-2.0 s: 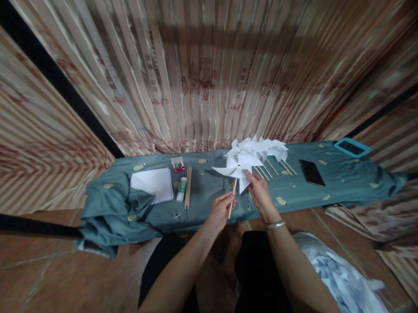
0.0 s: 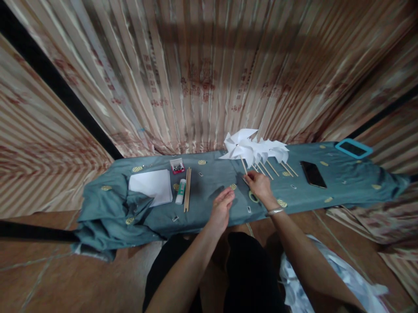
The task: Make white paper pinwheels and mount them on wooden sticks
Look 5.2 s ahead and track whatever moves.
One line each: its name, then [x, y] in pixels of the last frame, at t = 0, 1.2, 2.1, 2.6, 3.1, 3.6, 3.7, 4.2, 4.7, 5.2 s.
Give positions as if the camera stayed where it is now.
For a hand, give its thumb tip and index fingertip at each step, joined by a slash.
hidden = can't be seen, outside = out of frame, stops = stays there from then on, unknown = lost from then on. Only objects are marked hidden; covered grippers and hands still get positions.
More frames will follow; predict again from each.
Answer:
white paper pinwheel on a wooden stick: [238, 148] [235, 153] [234, 157] stops
left hand: [236, 193]/[232, 189] [238, 196]/[234, 190] [209, 203]/[206, 196] [162, 206]/[166, 198] [161, 203]/[166, 199] [157, 200]/[163, 199] stops
right hand: [245, 176]/[245, 177] [243, 177]/[245, 179] [214, 189]/[212, 188] [201, 200]/[199, 199] [208, 200]/[206, 199] [209, 200]/[207, 199] [209, 200]/[207, 199] [200, 205]/[196, 204] unknown

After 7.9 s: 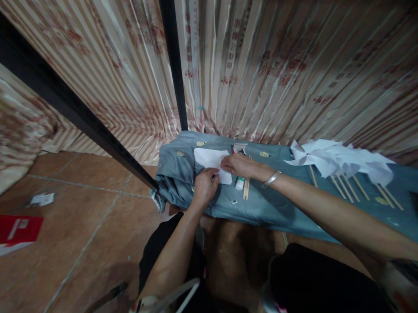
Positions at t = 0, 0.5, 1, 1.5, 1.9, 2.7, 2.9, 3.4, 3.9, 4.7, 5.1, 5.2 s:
square white paper sheet: [212, 161] [236, 159] [277, 193] [284, 193] [285, 193] [280, 192] [279, 192] [277, 192] [278, 192] [280, 191] [285, 194] [285, 194]
left hand: [216, 176]/[220, 171] [217, 176]/[219, 163] [256, 198]/[260, 197] [288, 206]/[289, 199] [271, 197]/[273, 185] [282, 223]/[287, 205] [282, 224]/[285, 205] unknown
right hand: [224, 167]/[222, 169] [256, 168]/[249, 167] [306, 214]/[301, 208] [298, 203]/[296, 203] [295, 191]/[292, 191] [289, 186]/[287, 187] [288, 186]/[287, 187] [288, 185]/[287, 187] [288, 185]/[287, 182] [290, 200]/[290, 188] [318, 213]/[320, 199] [315, 212]/[315, 197]

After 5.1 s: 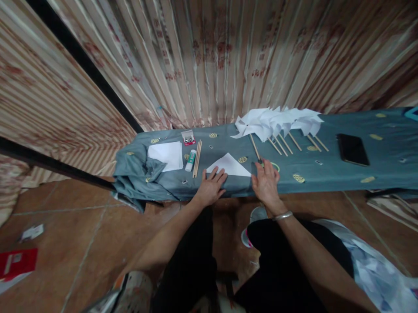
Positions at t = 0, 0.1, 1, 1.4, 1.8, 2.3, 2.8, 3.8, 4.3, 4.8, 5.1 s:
square white paper sheet: [228, 167] [228, 167] [228, 166] [228, 163] [240, 152] [235, 163] [228, 172] [223, 173] stops
left hand: [224, 190]/[227, 176] [224, 191]/[227, 176] [215, 197]/[218, 177] [216, 195]/[217, 175] [227, 181]/[231, 161] [226, 172]/[233, 167] [222, 184]/[225, 185] [212, 176]/[212, 163] [225, 193]/[228, 177] stops
right hand: [254, 175]/[256, 163] [252, 174]/[251, 163] [252, 173]/[248, 167] [245, 168]/[243, 168] [244, 170]/[241, 168] [242, 179]/[232, 176] [243, 175]/[236, 173] [235, 175]/[235, 172] [235, 174]/[234, 172] stops

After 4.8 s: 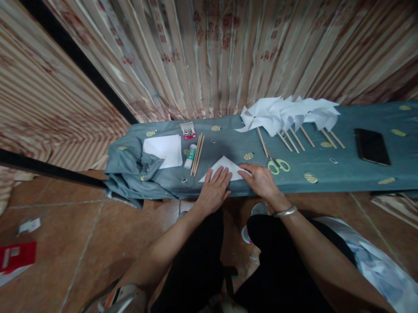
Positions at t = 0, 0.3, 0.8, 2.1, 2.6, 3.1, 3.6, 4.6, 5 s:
left hand: [228, 191]/[232, 175] [229, 191]/[231, 174] [229, 191]/[231, 174] [226, 191]/[229, 172] [224, 190]/[230, 173] [197, 196]/[206, 181] [197, 199]/[206, 181] [204, 189]/[197, 170] [187, 169]/[202, 171]
right hand: [239, 171]/[236, 167] [239, 171]/[236, 167] [239, 170]/[237, 167] [246, 178]/[244, 175] [244, 185]/[233, 178] [244, 186]/[234, 178] [216, 171]/[215, 161] [234, 157]/[232, 155] [230, 174]/[228, 172]

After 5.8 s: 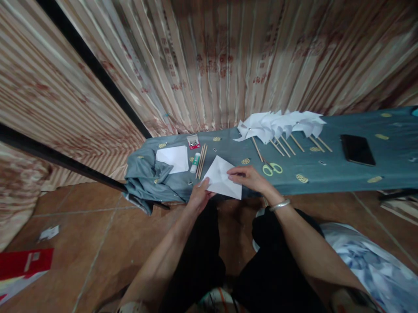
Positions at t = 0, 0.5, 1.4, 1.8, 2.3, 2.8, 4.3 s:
square white paper sheet: [221, 178] [224, 167] [211, 150] [202, 151] stops
green-handled scissors: [270, 167] [269, 167] [251, 172] [238, 179] [227, 183] stops
left hand: [209, 178]/[212, 178] [213, 166]/[209, 167] [198, 156]/[197, 156] [191, 156]/[189, 157] stops
right hand: [230, 176]/[228, 174] [270, 170]/[274, 170] [255, 175]/[252, 175] [240, 182]/[233, 179] [230, 188]/[222, 184] [231, 187]/[223, 184] [227, 189]/[222, 187]

